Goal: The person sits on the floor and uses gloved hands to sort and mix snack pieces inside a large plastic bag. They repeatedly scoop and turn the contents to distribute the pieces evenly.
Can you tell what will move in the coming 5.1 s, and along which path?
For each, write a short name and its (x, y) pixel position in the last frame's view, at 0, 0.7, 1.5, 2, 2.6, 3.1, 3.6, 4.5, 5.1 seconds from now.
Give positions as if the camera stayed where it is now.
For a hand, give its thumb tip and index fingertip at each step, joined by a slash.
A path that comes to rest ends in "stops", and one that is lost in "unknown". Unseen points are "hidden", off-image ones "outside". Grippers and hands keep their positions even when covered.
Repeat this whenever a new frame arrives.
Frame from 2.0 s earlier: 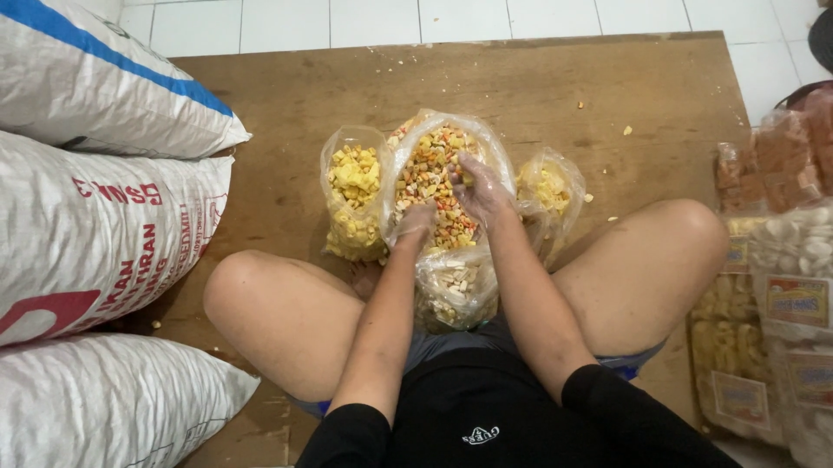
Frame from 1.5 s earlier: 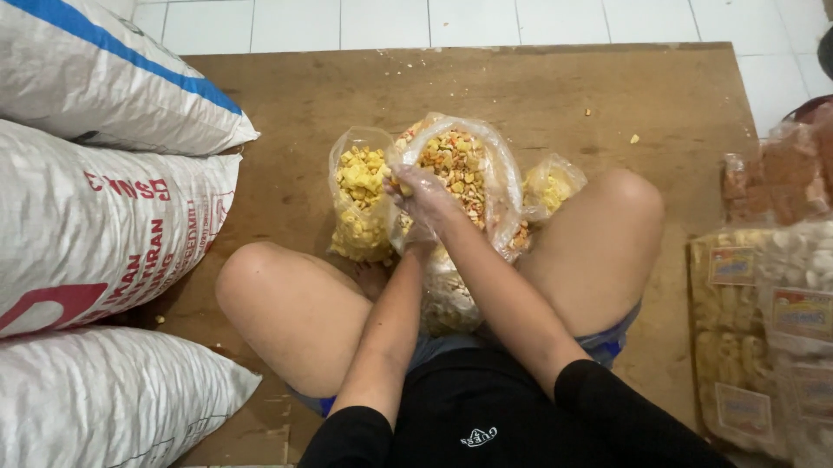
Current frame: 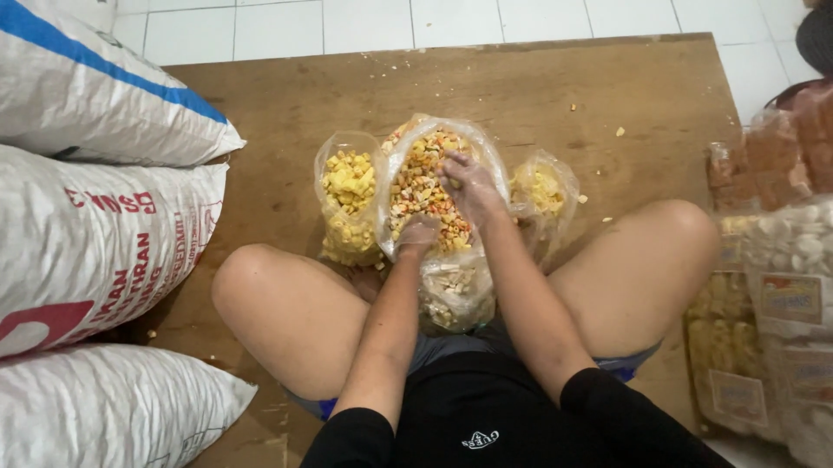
left hand: (428, 233)/(427, 236) (424, 231)/(424, 236) (427, 233)/(428, 239) (427, 238)/(428, 234) (434, 203)/(435, 209) (425, 170)/(437, 169) (414, 171)/(424, 165) (410, 175)/(411, 158) (416, 176)/(418, 165)
right hand: (443, 167)/(447, 153) (514, 232)/(519, 223) (480, 147)/(467, 141) (401, 185)/(397, 184) (406, 185)/(410, 170) (427, 181)/(433, 174) (440, 184)/(443, 180) (434, 218)/(438, 212) (435, 177)/(424, 174)

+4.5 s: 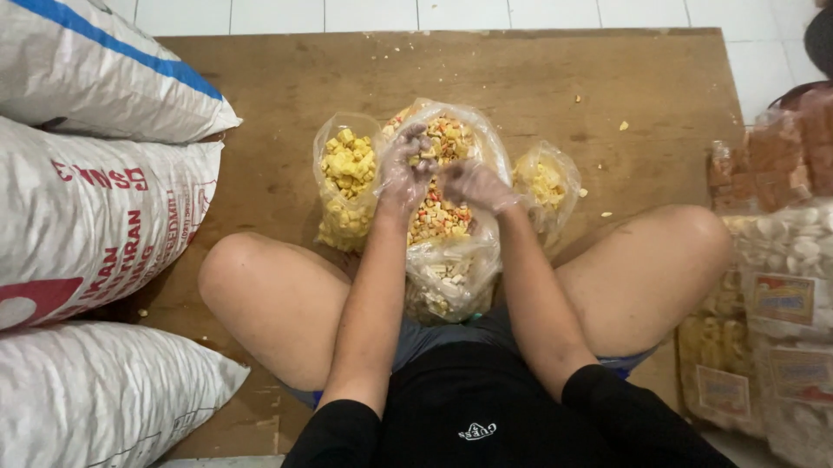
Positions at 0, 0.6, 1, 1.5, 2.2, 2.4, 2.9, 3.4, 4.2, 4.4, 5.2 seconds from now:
yellow snack piece: (415, 161) (416, 165) (395, 157) hidden hidden hidden hidden hidden hidden hidden hidden
pale snack piece: hidden (438, 173) (452, 156) (461, 159) (443, 151) hidden hidden hidden hidden hidden hidden
left hand: (416, 145)/(418, 128) (422, 146)/(425, 135) (372, 132)/(392, 131) (372, 133)/(372, 131) (428, 212)/(422, 215) (425, 216)/(420, 215) (431, 216)/(425, 218) (421, 202)/(421, 185) (425, 221)/(423, 223) (423, 224)/(421, 220) (430, 223)/(425, 227)
right hand: (439, 191)/(442, 186) (441, 149)/(430, 146) (452, 169)/(451, 137) (457, 164)/(460, 145) (449, 142)/(442, 140) (428, 140)/(427, 121) (442, 213)/(446, 211) (440, 215)/(444, 216) (437, 208)/(437, 209) (439, 204)/(436, 204) (455, 159)/(451, 152)

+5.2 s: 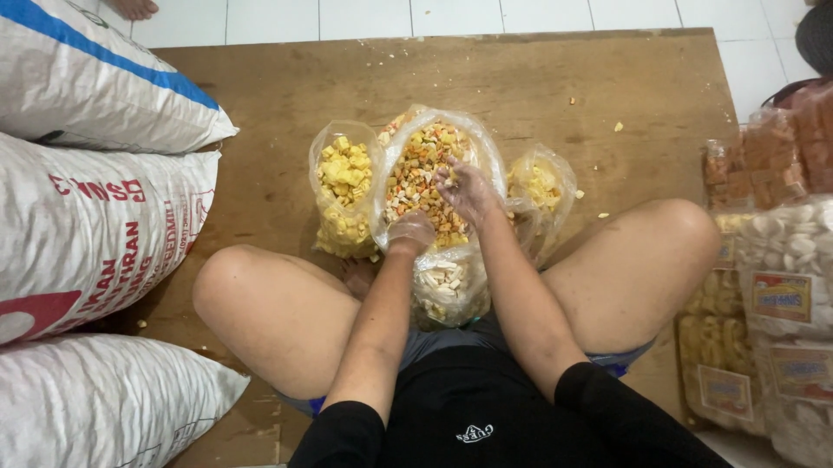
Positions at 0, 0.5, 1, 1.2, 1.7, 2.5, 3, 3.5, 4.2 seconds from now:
handful of yellow snack pieces: hidden hidden (425, 168) (424, 160) (424, 164) (420, 157) (407, 152) (346, 158) hidden
handful of mixed snack pieces: (449, 178) (451, 176) (462, 171) (470, 162) (467, 160) (476, 154) (453, 143) (399, 159) (431, 151)
left hand: (430, 230)/(425, 234) (426, 222)/(426, 221) (413, 152)/(426, 145) (406, 143)/(420, 130) (410, 149)/(422, 138) (398, 156)/(415, 129) (399, 146)/(402, 130) (329, 141)/(337, 135) (358, 145)/(368, 142)
right hand: (454, 166)/(449, 159) (457, 165)/(450, 157) (465, 151)/(461, 152) (474, 147)/(470, 142) (470, 165)/(470, 142) (477, 154)/(481, 137) (457, 142)/(454, 134) (403, 157)/(404, 154) (439, 157)/(424, 124)

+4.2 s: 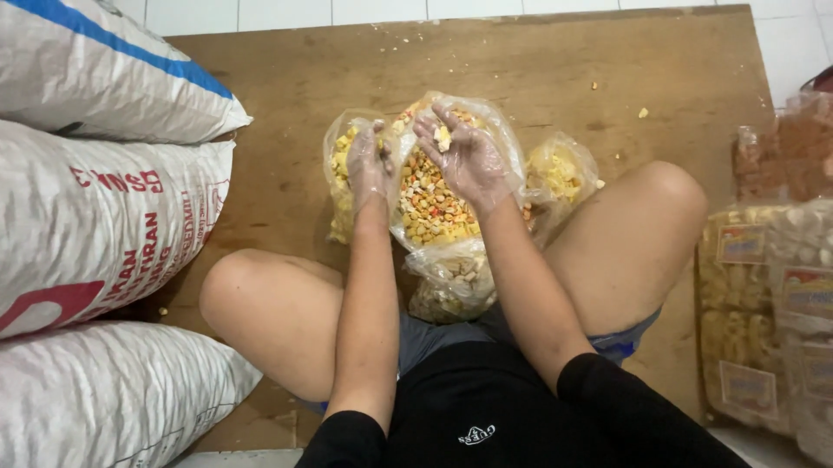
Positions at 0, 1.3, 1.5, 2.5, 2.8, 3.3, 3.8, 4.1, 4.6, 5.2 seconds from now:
handful of yellow and white snack pieces: hidden hidden hidden hidden hidden (442, 160) (438, 160) (433, 154) (424, 145) (422, 139)
left hand: (368, 130)/(378, 127) (427, 158)/(435, 160) (429, 159)/(436, 161) (431, 167)/(433, 175) (436, 165)/(439, 169) (406, 142)/(444, 136) (407, 146)/(444, 136) (408, 147)/(444, 135) (387, 140)/(423, 128) (403, 136)/(420, 121)
right hand: (451, 142)/(436, 108) (479, 155)/(476, 139) (481, 178)/(474, 161) (504, 160)/(503, 155) (563, 165)/(563, 162) (498, 146)/(499, 133) (429, 173)/(433, 151) (433, 168)/(432, 158) (452, 222)/(446, 218) (484, 144)/(473, 137)

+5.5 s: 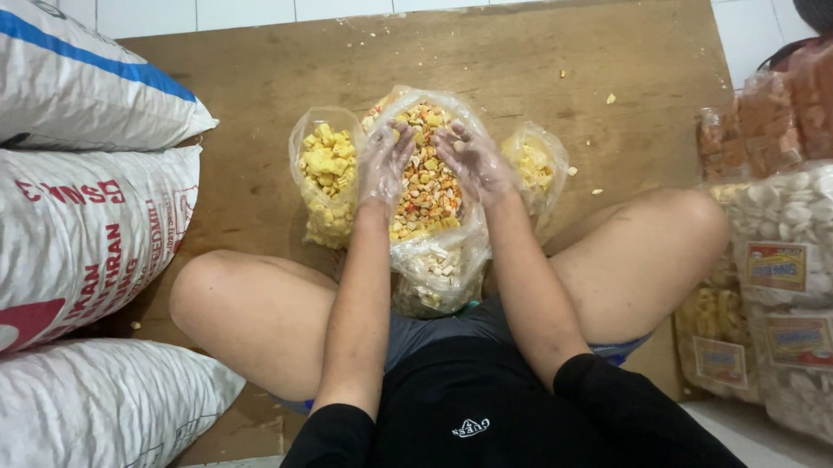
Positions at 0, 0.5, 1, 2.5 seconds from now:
left hand: (385, 133)/(388, 117) (359, 120)/(348, 116) (352, 119)/(337, 115) (467, 163)/(470, 158)
right hand: (461, 154)/(457, 126) (440, 152)/(437, 130) (433, 141)/(422, 130) (460, 145)/(448, 146)

